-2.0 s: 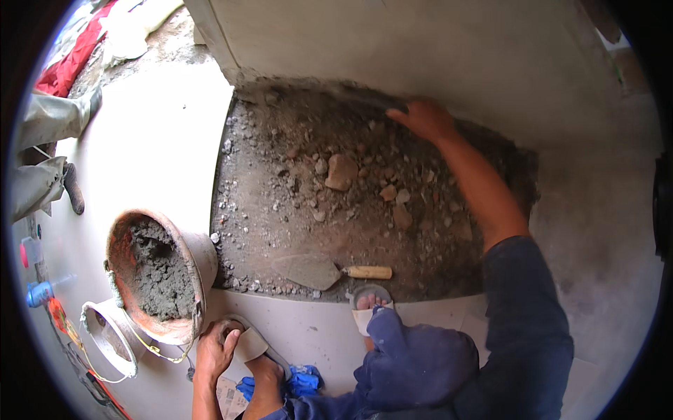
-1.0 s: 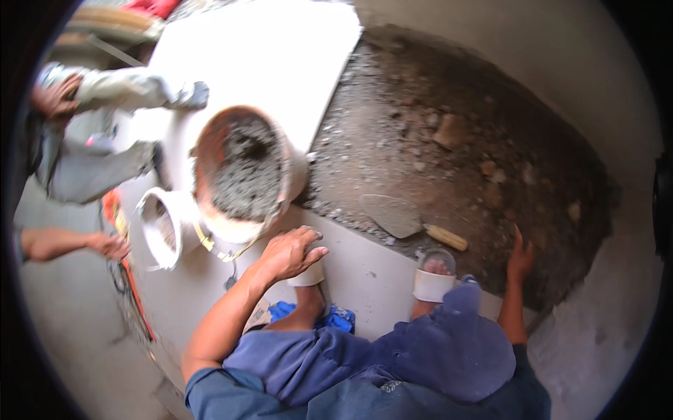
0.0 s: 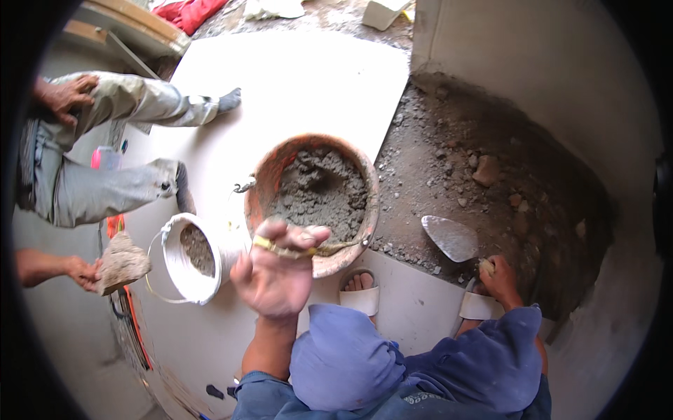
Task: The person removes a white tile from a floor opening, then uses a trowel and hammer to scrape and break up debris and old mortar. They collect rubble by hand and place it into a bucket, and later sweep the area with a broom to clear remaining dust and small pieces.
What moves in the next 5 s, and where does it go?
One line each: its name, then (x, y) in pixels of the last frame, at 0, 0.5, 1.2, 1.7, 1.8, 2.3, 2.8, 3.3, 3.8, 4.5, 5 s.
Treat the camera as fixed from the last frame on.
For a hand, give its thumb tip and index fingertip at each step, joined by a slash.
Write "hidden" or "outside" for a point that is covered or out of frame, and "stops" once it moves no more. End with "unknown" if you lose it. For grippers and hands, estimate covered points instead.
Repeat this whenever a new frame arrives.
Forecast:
wooden-handled trowel: (456, 241) (529, 307) (552, 255) (549, 301) (529, 319) (492, 347) (530, 331) (499, 226) (487, 235) (540, 210) (498, 210)
dark metal hammer: hidden hidden (543, 245) (540, 293) (520, 321) (488, 347) (504, 345) stops
orange bucket of mortar: (313, 204) (302, 159) (292, 127) stops
flat triangular tile shard: (555, 253) (555, 253) (555, 253) (555, 253) (555, 253) (555, 253) (555, 253) (516, 245) (442, 231) (416, 206) (416, 206)
left hand: (243, 247)/(278, 223) (179, 84)/(206, 96) (268, 206)/(272, 204) (436, 234)/(432, 217) (473, 239)/(472, 220) (455, 232)/(452, 216) (434, 222)/(430, 206) (421, 224)/(416, 211) (411, 213)/(405, 202) (398, 178)/(383, 161) (463, 182)/(445, 168)
right hand: (482, 274)/(490, 263) (505, 352)/(511, 355) (530, 272)/(539, 274) (519, 325)/(527, 324) (498, 349)/(505, 350) (463, 367)/(470, 369) (496, 348)/(502, 351) (482, 278)/(490, 275) (475, 283)/(485, 282) (506, 239)/(516, 237) (489, 246)/(499, 232)

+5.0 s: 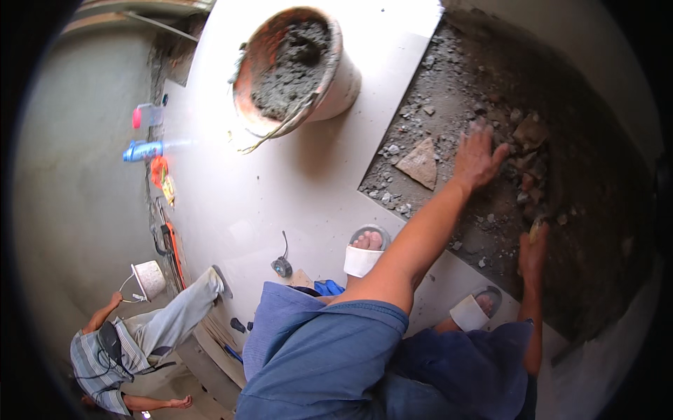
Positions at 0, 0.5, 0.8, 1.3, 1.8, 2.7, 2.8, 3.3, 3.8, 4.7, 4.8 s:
wooden-handled trowel: (539, 194) (552, 222) (517, 214) (535, 179) (529, 133) (474, 111) (480, 115) (524, 171) (565, 260) (510, 220) (536, 249)
large tan rubble chunk: (531, 131) (531, 131) (531, 131) (510, 121) (431, 116) (431, 116) (428, 126) (442, 143) stops
left hand: (505, 149)/(486, 127) (427, 176)/(398, 159) (440, 179)/(417, 158) (442, 166)/(418, 150) (435, 155)/(411, 138) (429, 160)/(406, 143) (428, 156)/(401, 138) (442, 161)/(425, 142) (415, 152)/(405, 126) (410, 163)/(406, 136) (410, 164)/(406, 136)
right hand: (525, 231)/(540, 218) (524, 251)/(538, 245) (496, 255)/(512, 242) (524, 218)/(532, 210) (546, 177)/(551, 165) (518, 139)/(516, 131) (528, 146)/(525, 138) (535, 202)/(540, 186) (548, 271)/(561, 266) (463, 245)/(480, 250) (493, 251)/(506, 259)

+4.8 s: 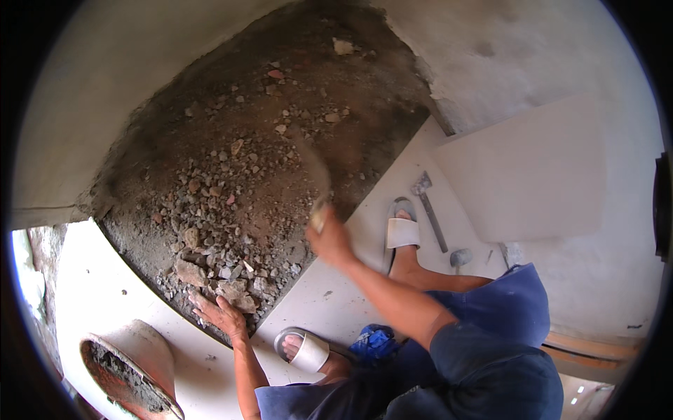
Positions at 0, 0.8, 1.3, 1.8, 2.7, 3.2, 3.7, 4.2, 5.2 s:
wooden-handled trowel: (316, 173) (303, 172) (338, 84) (393, 77) (354, 87) (340, 43) (348, 37) (317, 36) (323, 128)
curved brown pottery shard: hidden (323, 127) (323, 127) (323, 127) (323, 127) (323, 127) (323, 127) (323, 127) (265, 159)
left hand: (218, 297)/(194, 292) (223, 301)/(196, 297) (221, 307)/(196, 301) (218, 314)/(195, 310) (219, 306)/(197, 309) (221, 315)/(197, 314) (220, 313)/(203, 319) (222, 315)/(201, 317) (224, 300)/(197, 295)
right hand: (308, 227)/(321, 210) (316, 192)/(321, 169) (338, 104)/(347, 90) (388, 93)/(394, 79) (357, 107)/(362, 96) (344, 48)/(343, 34) (367, 38)/(371, 35) (343, 56)/(346, 47) (333, 129)/(342, 120)

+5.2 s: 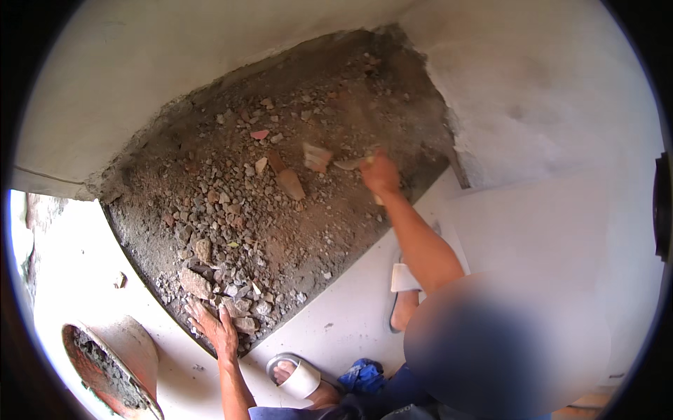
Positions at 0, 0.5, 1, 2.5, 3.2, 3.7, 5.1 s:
wooden-handled trowel: (352, 163) (302, 236) (258, 211) (240, 250) (255, 211) (321, 236) (321, 236)
large tan rubble chunk: (195, 282) (195, 282) (195, 282) (188, 298) (183, 312) (189, 302) hidden
curved brown pottery shard: (288, 181) (258, 305) stops
left hand: (220, 311)/(194, 300) (220, 303)/(194, 295) (226, 300)/(194, 292) (205, 296)/(189, 292) (209, 306)/(177, 313) (202, 297)/(183, 299) (239, 337)/(224, 332)
right hand: (360, 164)/(370, 157) (300, 266)/(309, 256) (276, 250)/(283, 240) (287, 291)/(286, 270) (286, 257)/(294, 242) (234, 299)/(227, 277) unknown

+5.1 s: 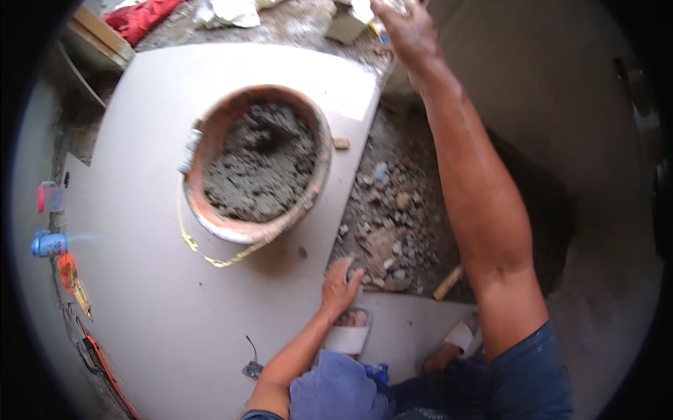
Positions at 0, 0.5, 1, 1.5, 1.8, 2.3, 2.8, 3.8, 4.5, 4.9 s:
wooden-handled trowel: (452, 278) (452, 278) (452, 278) (452, 278) (452, 278) (452, 278) (452, 278) (472, 247) (465, 238) (439, 225)
flat triangular tile shard: (376, 248) (380, 255) (383, 262) (363, 273) (390, 275) (370, 292) hidden hidden hidden hidden
curved brown pottery shard: (392, 285) (392, 285) (392, 285) (392, 285) (392, 285) (392, 285) (392, 285) (392, 285) (417, 220) (415, 210)
left hand: (363, 270)/(351, 257) (385, 289)/(372, 260) (373, 282)/(365, 267) (359, 263)/(351, 261) (370, 264)/(364, 254) (361, 272)/(357, 268) unknown
right hand: (372, 6)/(386, 2) (376, 229)/(376, 228) (395, 259)/(393, 251) (386, 270)/(391, 255) (390, 256)/(389, 255) (366, 278)/(370, 263) (366, 252)/(359, 247) (449, 269)/(456, 268) (441, 270)/(453, 265) (417, 262)/(424, 258)

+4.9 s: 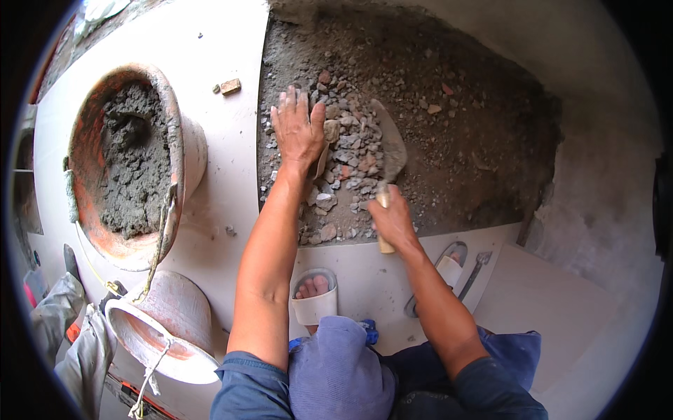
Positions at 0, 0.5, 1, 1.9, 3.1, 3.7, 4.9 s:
wooden-handled trowel: (389, 149) (354, 172) (339, 225) (181, 296) (359, 189) (326, 143) (347, 220)
curved brown pottery shard: (321, 161) (320, 192) hidden hidden (296, 198) (304, 207) (325, 205)
left hand: (321, 106)/(297, 90) (333, 140)/(316, 124) (311, 185)/(287, 171) (153, 365)/(139, 344) (316, 206)/(278, 184) (305, 210)/(273, 195) (318, 205)/(306, 191)
right hand: (373, 200)/(383, 191) (340, 211)/(345, 207) (345, 267)/(350, 260) (256, 332)/(257, 305) (362, 243)/(372, 233) (377, 182)/(381, 167) (359, 255)/(361, 248)

